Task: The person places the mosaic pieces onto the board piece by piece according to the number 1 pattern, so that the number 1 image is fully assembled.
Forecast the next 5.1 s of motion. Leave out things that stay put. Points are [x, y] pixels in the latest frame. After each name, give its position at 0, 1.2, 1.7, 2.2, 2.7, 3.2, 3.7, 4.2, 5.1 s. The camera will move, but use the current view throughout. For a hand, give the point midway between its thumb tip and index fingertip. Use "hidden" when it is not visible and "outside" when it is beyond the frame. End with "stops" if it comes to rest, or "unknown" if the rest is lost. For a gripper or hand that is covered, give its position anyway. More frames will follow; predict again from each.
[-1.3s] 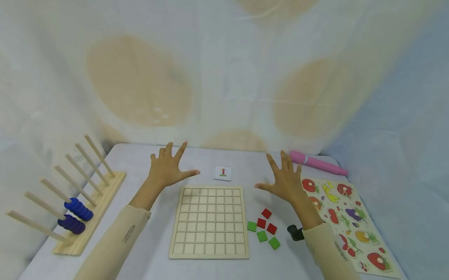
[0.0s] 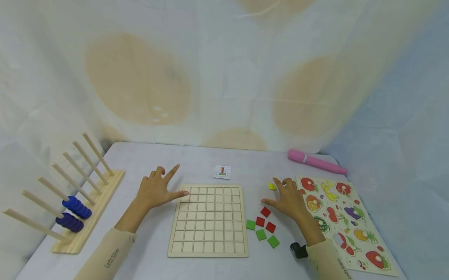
yellow mosaic tile: [272, 187] [272, 187] [273, 187] [270, 187] [256, 191] [247, 197] [237, 199] [226, 198] [208, 197]
left hand: [184, 179] [182, 193] [181, 194] [180, 197] [180, 202] [180, 206] stops
right hand: [269, 189] [273, 189] [275, 189] [273, 189] [259, 193] [250, 199] [240, 201] [229, 200] [212, 198]

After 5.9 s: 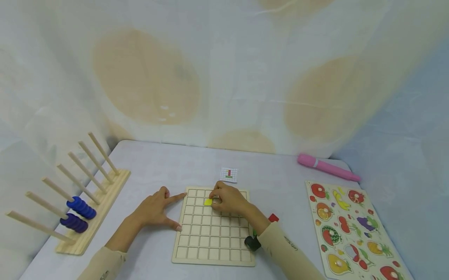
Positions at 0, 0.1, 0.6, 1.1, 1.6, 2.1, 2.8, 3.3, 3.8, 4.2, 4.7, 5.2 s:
red square mosaic tile: [273, 219] [273, 219] [273, 219] [273, 219] [273, 219] [274, 218] [266, 213] [247, 208] [229, 204] [220, 202] stops
right hand: [212, 202] [212, 201] [223, 198] [247, 205] [266, 214] [273, 219] [267, 216] [247, 211] [229, 207] [222, 204] [218, 202] [218, 203]

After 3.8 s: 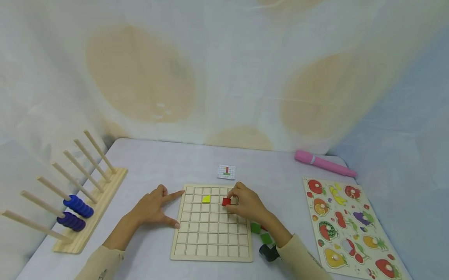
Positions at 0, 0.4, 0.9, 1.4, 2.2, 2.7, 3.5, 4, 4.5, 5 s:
red square mosaic tile: [227, 201] [218, 199] stops
red square mosaic tile: [266, 226] [266, 226] [266, 226] [266, 226] [266, 226] [266, 226] [266, 226] [265, 224] [262, 220] [250, 215]
right hand: [228, 204] [220, 201] [216, 199] [216, 201] [237, 203] [255, 209] [263, 224] [264, 225] [262, 222] [249, 217]

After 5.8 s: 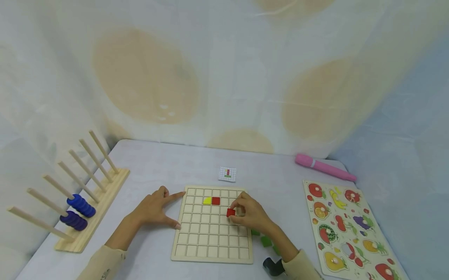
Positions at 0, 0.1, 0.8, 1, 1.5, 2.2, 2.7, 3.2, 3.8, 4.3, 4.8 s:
red square mosaic tile: [231, 212] [228, 212] [217, 208] stops
right hand: [230, 214] [227, 214] [217, 209] [216, 209] [216, 210] [215, 210] [217, 214] [229, 214] [237, 217] [244, 216] [250, 217]

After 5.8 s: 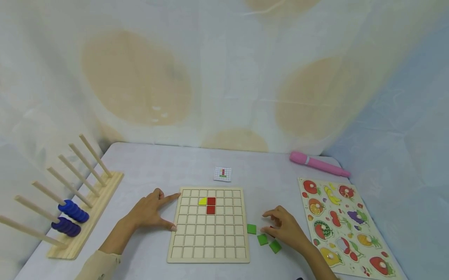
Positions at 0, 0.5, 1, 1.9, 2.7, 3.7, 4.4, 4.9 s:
red square mosaic tile: [273, 230] [273, 230] [273, 230] [273, 231] [263, 228] [244, 225] [232, 221] [224, 221]
right hand: [262, 224] [267, 227] [270, 230] [271, 232] [261, 229] [243, 226] [231, 223] [223, 223]

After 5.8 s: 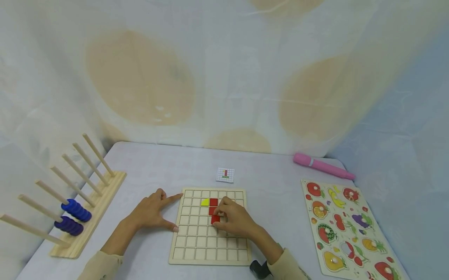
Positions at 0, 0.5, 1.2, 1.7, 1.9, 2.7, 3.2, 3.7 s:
right hand: [215, 220] [212, 221] [220, 220] [232, 224] [236, 224] [249, 228] [252, 232] [253, 233]

